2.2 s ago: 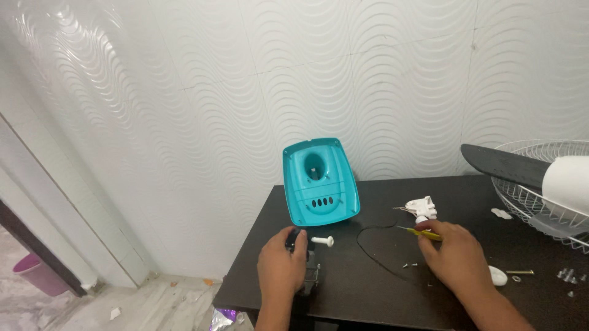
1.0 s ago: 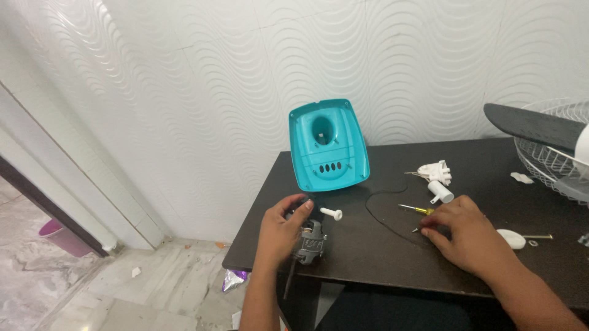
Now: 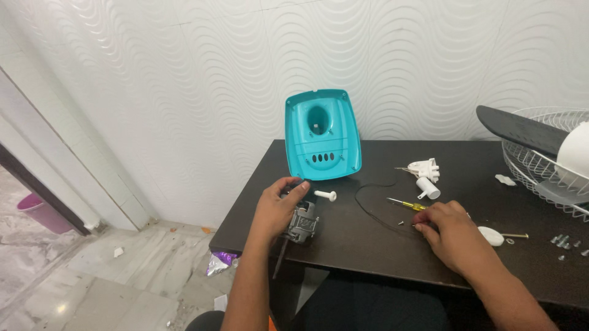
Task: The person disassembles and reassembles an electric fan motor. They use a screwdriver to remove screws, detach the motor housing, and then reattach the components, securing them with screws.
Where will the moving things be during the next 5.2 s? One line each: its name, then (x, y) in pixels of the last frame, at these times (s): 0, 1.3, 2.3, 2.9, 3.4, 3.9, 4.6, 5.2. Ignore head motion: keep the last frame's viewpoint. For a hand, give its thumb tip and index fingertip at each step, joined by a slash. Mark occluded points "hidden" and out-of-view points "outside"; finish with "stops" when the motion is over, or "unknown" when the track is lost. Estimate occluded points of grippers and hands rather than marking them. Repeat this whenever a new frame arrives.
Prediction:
yellow screwdriver: (414, 206) (414, 206) (414, 206) (424, 214) (393, 188) (360, 206) (352, 205) (354, 208)
small silver screw: (414, 225) (319, 203) (317, 203) hidden hidden hidden hidden hidden
left hand: (306, 184)/(302, 183) (307, 185)/(301, 183) (311, 190)/(305, 184) (314, 192)/(307, 182) (318, 194)/(310, 184) (314, 194)/(307, 186) stops
right hand: (416, 226)/(417, 222) (325, 202)/(323, 199) (320, 205)/(325, 205) (430, 218)/(436, 207) (401, 191)/(404, 188) (364, 213)/(364, 203) (359, 217)/(357, 202) (357, 216)/(364, 202)

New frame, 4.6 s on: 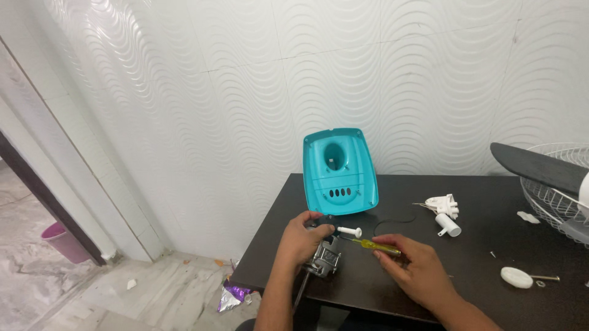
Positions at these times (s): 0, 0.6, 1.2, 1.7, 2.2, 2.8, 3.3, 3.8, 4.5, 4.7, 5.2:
yellow screwdriver: (374, 246) (375, 247) (371, 248) (376, 248) (381, 247) (380, 255) (377, 252) (374, 249) (376, 247) (377, 250) (381, 252)
right hand: (378, 256)/(375, 240) (376, 254)/(382, 240) (377, 248)/(381, 246) (381, 248)/(387, 246) (379, 253)/(387, 244) (377, 262)/(383, 251) (375, 253)/(379, 244) (379, 246)/(383, 251) (379, 243)/(385, 248) (381, 244)/(384, 252) (381, 252)/(383, 247)

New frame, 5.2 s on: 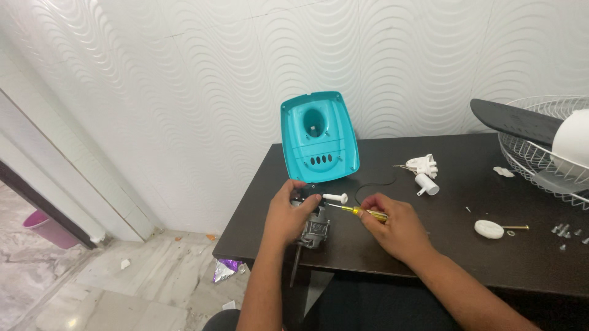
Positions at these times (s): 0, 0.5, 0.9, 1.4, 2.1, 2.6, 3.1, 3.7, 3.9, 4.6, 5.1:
yellow screwdriver: (362, 212) (368, 194) (345, 215) (339, 212) (339, 190) (349, 195) (352, 192) (350, 196) (351, 190) (375, 167) (380, 163)
grey fan motor with white knob: (315, 226) (315, 229) (317, 230) (317, 228) (324, 224) (325, 225) (327, 225) (326, 224) (327, 218) (307, 214) (289, 218)
left hand: (318, 196)/(307, 188) (318, 201)/(305, 191) (320, 201)/(308, 192) (321, 199)/(308, 190) (327, 194)/(314, 187) (326, 193)/(315, 189) (328, 192)/(316, 189) (328, 192)/(316, 187) (327, 189)/(315, 184) (305, 186)/(292, 182) (284, 191)/(269, 187)
right hand: (362, 213)/(364, 207) (371, 201)/(367, 189) (338, 198)/(329, 205) (334, 206)/(330, 204) (336, 204)/(334, 203) (339, 203)/(341, 199) (340, 205)/(341, 202) (339, 203)/(342, 201) (342, 200)/(343, 197) (359, 182)/(364, 178) (358, 167)/(370, 167)

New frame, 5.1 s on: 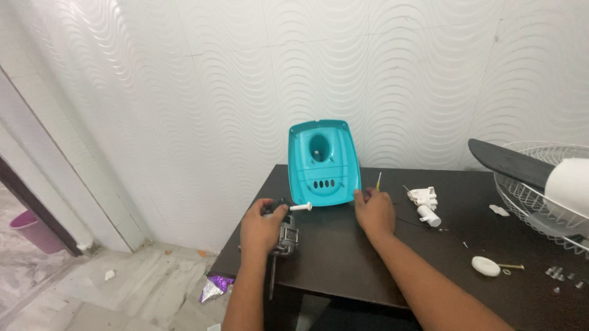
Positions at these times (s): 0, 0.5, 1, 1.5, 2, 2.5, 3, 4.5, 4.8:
yellow screwdriver: (377, 188) (380, 181) (404, 176) (408, 170) (408, 181) (404, 192) (411, 214) (416, 268) (416, 268)
grey fan motor with white knob: (286, 234) (284, 232) (287, 219) (296, 206) (294, 202) (289, 185) stops
teal plastic fan base: (323, 164) (328, 165) (358, 145) (358, 137) (354, 144) (342, 166) (336, 217) (331, 222) (323, 225)
white cylindrical capacitor with wires: (429, 216) (429, 216) (429, 216) (429, 216) (429, 216) (429, 216) (429, 216) (440, 188) (353, 201)
left hand: (284, 207)/(269, 202) (283, 205)/(269, 201) (288, 196)/(275, 193) (285, 178)/(270, 177) (306, 230)/(283, 191) (275, 183)/(269, 180) (309, 221)/(298, 216) (307, 226)/(295, 214) (309, 229)/(295, 216)
right hand: (356, 190)/(368, 191) (365, 188)/(370, 192) (391, 173)/(390, 179) (394, 173)/(392, 176) (396, 185)/(395, 184) (394, 201)/(390, 201) (412, 222)/(396, 234) (426, 196)/(451, 186) (346, 230)/(362, 213)

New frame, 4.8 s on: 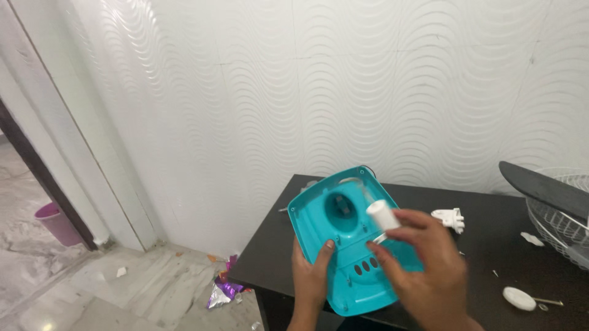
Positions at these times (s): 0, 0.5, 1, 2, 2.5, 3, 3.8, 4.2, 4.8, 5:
teal plastic fan base: (350, 239) (360, 239) (371, 237) (381, 239) (386, 239) stops
white cylindrical capacitor with wires: (383, 217) (342, 225) (355, 224) (375, 225) (382, 226) stops
small silver screw: (461, 253) (461, 253) (461, 253) (461, 253) (461, 253) (461, 253) (407, 242) (374, 236) hidden hidden
left hand: (330, 241)/(315, 226) (332, 242)/(318, 224) (337, 243)/(299, 215) (361, 246)/(363, 229) (368, 241)/(367, 230) (369, 243)/(366, 229) (371, 242)/(366, 229) (371, 244)/(368, 232) (366, 243)/(365, 231) (365, 243)/(365, 231)
right hand: (373, 246)/(391, 230) (344, 245)/(347, 235) (353, 243)/(360, 234) (367, 243)/(375, 237) (375, 247)/(381, 242) (470, 245)/(472, 237) (450, 212)/(459, 207) (378, 241)/(381, 231) (374, 243)/(373, 235) (375, 244)/(372, 238)

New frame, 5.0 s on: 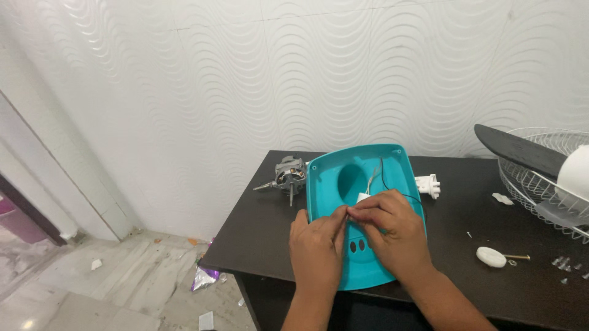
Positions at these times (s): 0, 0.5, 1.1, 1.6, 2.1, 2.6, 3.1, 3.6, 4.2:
white cylindrical capacitor with wires: (363, 199) (362, 197) (361, 197) (365, 199) (359, 201) (361, 212) (358, 201) (358, 200) (356, 208)
left hand: (344, 218)/(343, 206) (342, 220)/(342, 207) (340, 219)/(336, 208) (339, 221)/(336, 209) (339, 221)/(334, 211) (338, 225)/(334, 214) (337, 224)/(333, 216) (335, 228)/(332, 217) (336, 228)/(335, 216)
right hand: (354, 218)/(350, 212) (353, 222)/(351, 213) (348, 219)/(350, 208) (348, 219)/(352, 210) (346, 224)/(347, 213) (343, 223)/(350, 217) (345, 223)/(344, 213) stops

